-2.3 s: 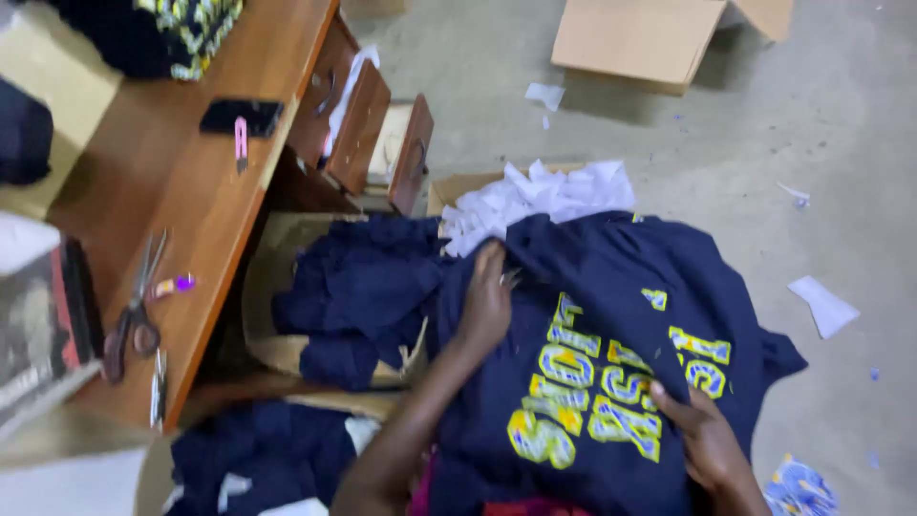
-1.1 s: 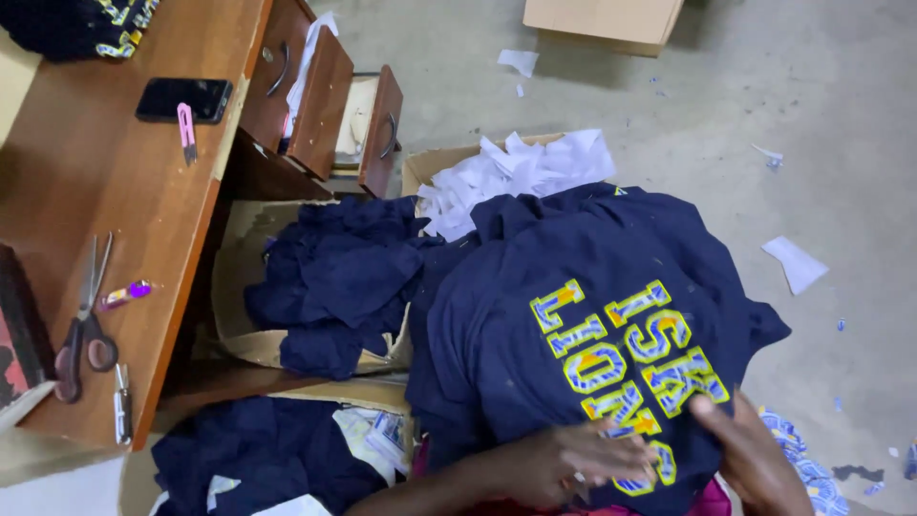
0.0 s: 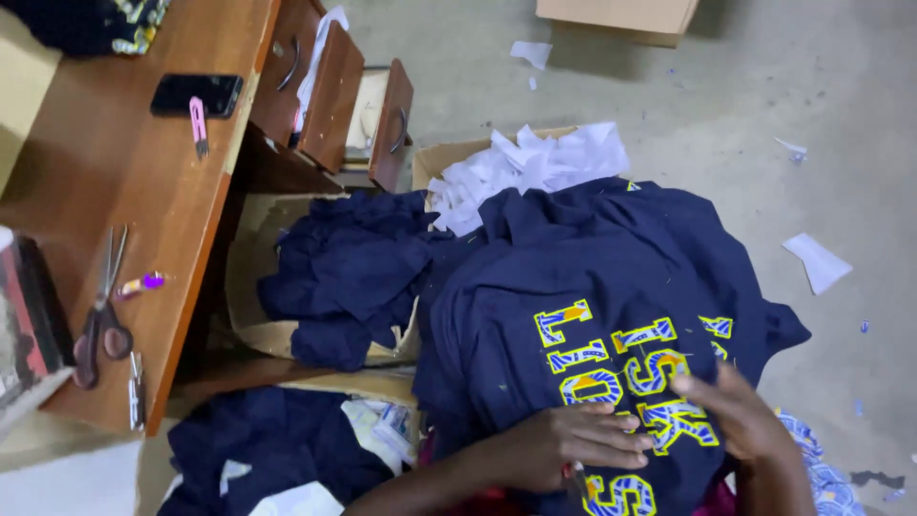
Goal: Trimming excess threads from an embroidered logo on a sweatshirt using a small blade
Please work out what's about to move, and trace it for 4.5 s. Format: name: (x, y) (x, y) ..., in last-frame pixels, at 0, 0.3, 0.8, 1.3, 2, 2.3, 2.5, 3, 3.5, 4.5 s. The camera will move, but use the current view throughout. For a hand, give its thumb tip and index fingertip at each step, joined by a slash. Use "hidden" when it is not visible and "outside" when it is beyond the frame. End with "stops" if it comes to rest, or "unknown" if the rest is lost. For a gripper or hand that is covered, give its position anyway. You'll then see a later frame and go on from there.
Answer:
navy ISK LIONS sweatshirt: (595, 351) (596, 354) (597, 351) (595, 354) (597, 352) (600, 350) (597, 350) (595, 352) (589, 353) (585, 334)
small red thread snips: (570, 467) (551, 377) (569, 376) (585, 383) (599, 383) (601, 399) (600, 400) (595, 389) (592, 421) (586, 489)
left hand: (594, 474)/(642, 462) (585, 383)/(551, 323) (569, 393)/(601, 375) (584, 389)/(587, 360) (587, 384)/(600, 368) (593, 406)/(602, 378) (602, 409)/(615, 396) (588, 395)/(599, 374) outside (592, 467)/(631, 483)
right hand: (670, 380)/(653, 351) (674, 397)/(652, 365) (672, 394)/(650, 357) (666, 403)/(649, 358) (669, 400)/(650, 356) (680, 385)/(664, 355) (679, 384)/(664, 356) (686, 383)/(667, 355) (651, 421)/(635, 381) (673, 353)/(659, 331)

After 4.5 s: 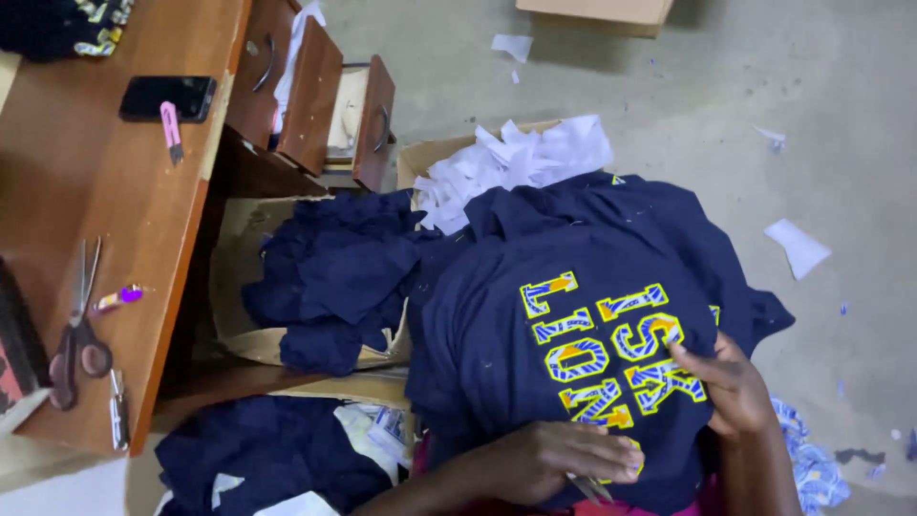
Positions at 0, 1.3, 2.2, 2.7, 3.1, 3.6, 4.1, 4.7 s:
small red thread snips: (587, 486) hidden (589, 402) (565, 391) (575, 380) (578, 384) (574, 375) (552, 374)
left hand: (593, 463)/(632, 477) (545, 380)/(550, 351) (580, 382)/(594, 379) (565, 404)/(558, 353) (567, 402)/(568, 367) (559, 401)/(575, 376) (557, 396)/(574, 372) (540, 392)/(540, 361)
right hand: (668, 347)/(654, 324) (640, 443)/(641, 418) (655, 433)/(614, 374) (660, 430)/(634, 374) (659, 430)/(628, 378) (662, 427)/(626, 372) (660, 426)/(630, 368) (662, 424)/(640, 368)

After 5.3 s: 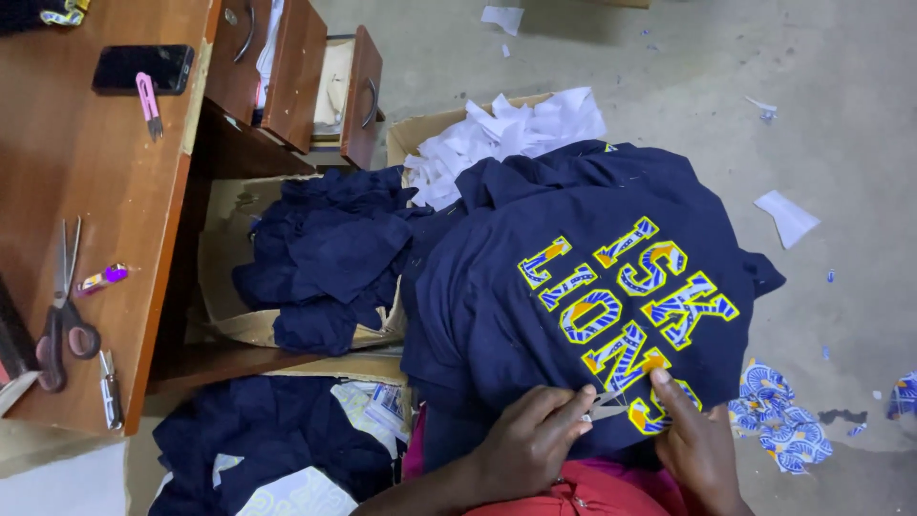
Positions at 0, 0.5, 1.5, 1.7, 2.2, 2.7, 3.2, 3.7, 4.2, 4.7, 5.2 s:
left hand: (585, 424)/(592, 390) (601, 437)/(596, 399) (603, 439)/(600, 407) (598, 435)/(596, 403) (600, 437)/(604, 412) (578, 428)/(573, 398) (583, 427)/(579, 398) (585, 430)/(581, 398) (573, 426)/(574, 403) stops
right hand: (670, 410)/(656, 374) (657, 390)/(657, 365) (655, 389)/(658, 363) (655, 394)/(655, 366) (647, 395)/(654, 365) (625, 409)/(646, 371) (636, 406)/(644, 376) (651, 407)/(647, 381) (633, 402)/(648, 376) (657, 377)/(679, 342) (622, 406)/(656, 380)

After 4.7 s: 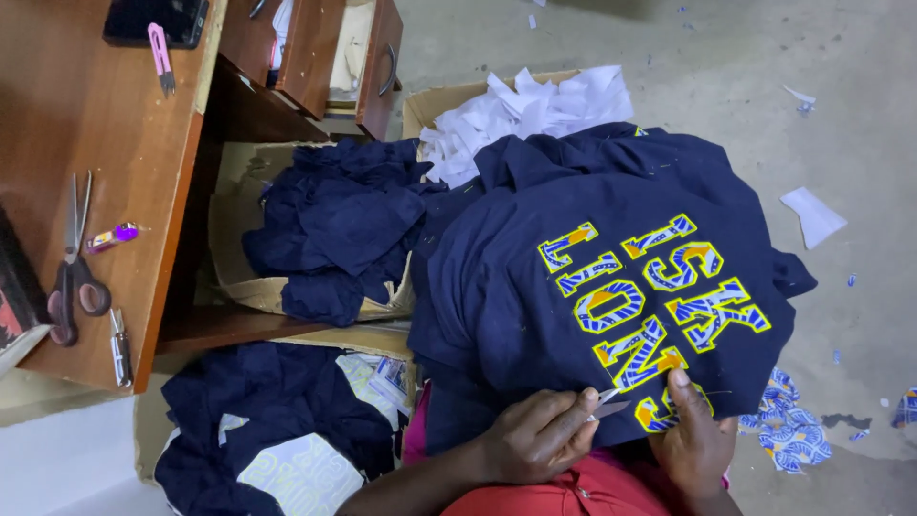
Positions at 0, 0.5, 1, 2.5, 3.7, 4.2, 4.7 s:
small red thread snips: (603, 404) (603, 400) (607, 400) (586, 390) (600, 396) (595, 392) (603, 386)
left hand: (594, 424)/(591, 394) (591, 419)/(593, 393) (594, 418)/(598, 395) (575, 407)/(571, 380) (589, 412)/(587, 383) (584, 404)/(585, 378) (594, 405)/(591, 376)
right hand: (678, 374)/(703, 339) (637, 400)/(677, 376) (661, 388)/(681, 364) (671, 392)/(649, 350) (663, 386)/(687, 351) (657, 400)/(657, 355) (625, 413)/(654, 402)

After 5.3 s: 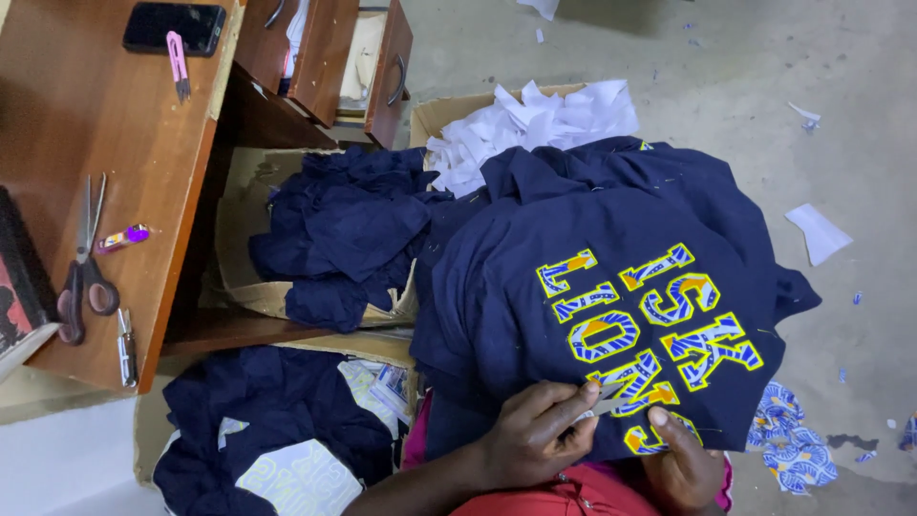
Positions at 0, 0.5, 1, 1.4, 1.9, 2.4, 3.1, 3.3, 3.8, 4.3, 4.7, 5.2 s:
small red thread snips: (602, 400) (597, 398) (598, 396) (594, 400) (595, 385) (592, 397) (586, 392) (581, 391) (549, 378) (586, 386) stops
left hand: (591, 414)/(590, 386) (587, 414)/(586, 387) (585, 414)/(586, 385) (587, 410)/(586, 384) (575, 401)/(581, 375) (586, 407)/(584, 384) (597, 388)/(605, 370) (599, 386)/(595, 380) (572, 376)/(568, 340) (575, 405)/(579, 371) (579, 406)/(585, 375) (578, 401)/(586, 374)
right hand: (652, 410)/(652, 364) (659, 408)/(629, 366) (645, 413)/(616, 385) (659, 409)/(628, 369) (646, 413)/(604, 390) (651, 415)/(629, 369) (620, 412)/(608, 388) (627, 416)/(637, 394) (634, 420)/(644, 401) (646, 402)/(673, 355) (617, 421)/(645, 406) (642, 407)/(665, 367)

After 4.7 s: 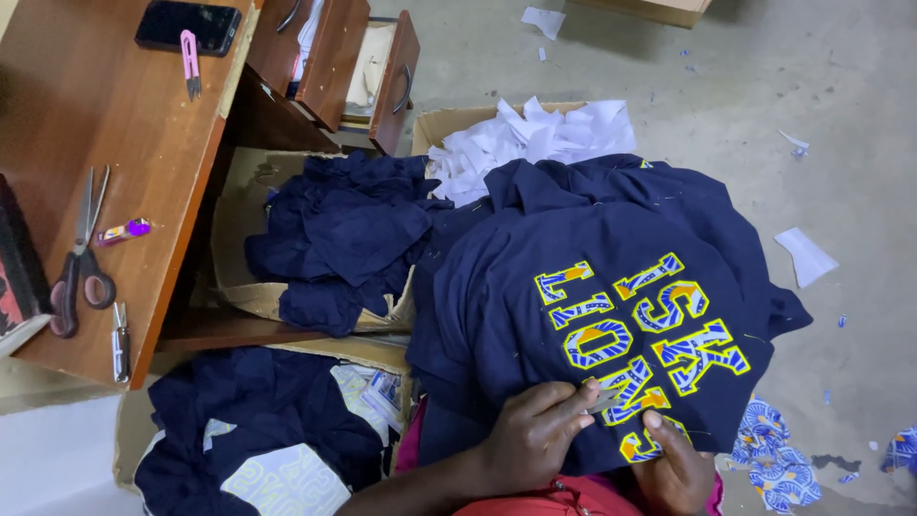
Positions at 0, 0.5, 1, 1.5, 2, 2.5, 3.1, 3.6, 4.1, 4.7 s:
navy ISK LIONS sweatshirt: (590, 315) (590, 320) (593, 320) (591, 317) (600, 313) (591, 300) (596, 301) stops
small red thread snips: (600, 397) (601, 395) (602, 397) (596, 393) hidden hidden (488, 332) (601, 400) (610, 406) (603, 402)
left hand: (588, 416)/(595, 385) (586, 412)/(596, 384) (589, 414)/(599, 387) (587, 409)/(590, 375) (633, 449)/(664, 453) (608, 367)/(627, 337) (494, 314)/(492, 277) (586, 417)/(595, 386) (595, 419)/(611, 395) (582, 416)/(603, 392)
right hand: (618, 435)/(647, 420) (646, 421)/(668, 382) (652, 424)/(674, 386) (670, 421)/(659, 375) (658, 444)/(702, 399) (638, 409)/(669, 366) (646, 393)/(661, 353) (648, 346)/(656, 327) (642, 351)/(650, 337) (640, 360)/(648, 351)

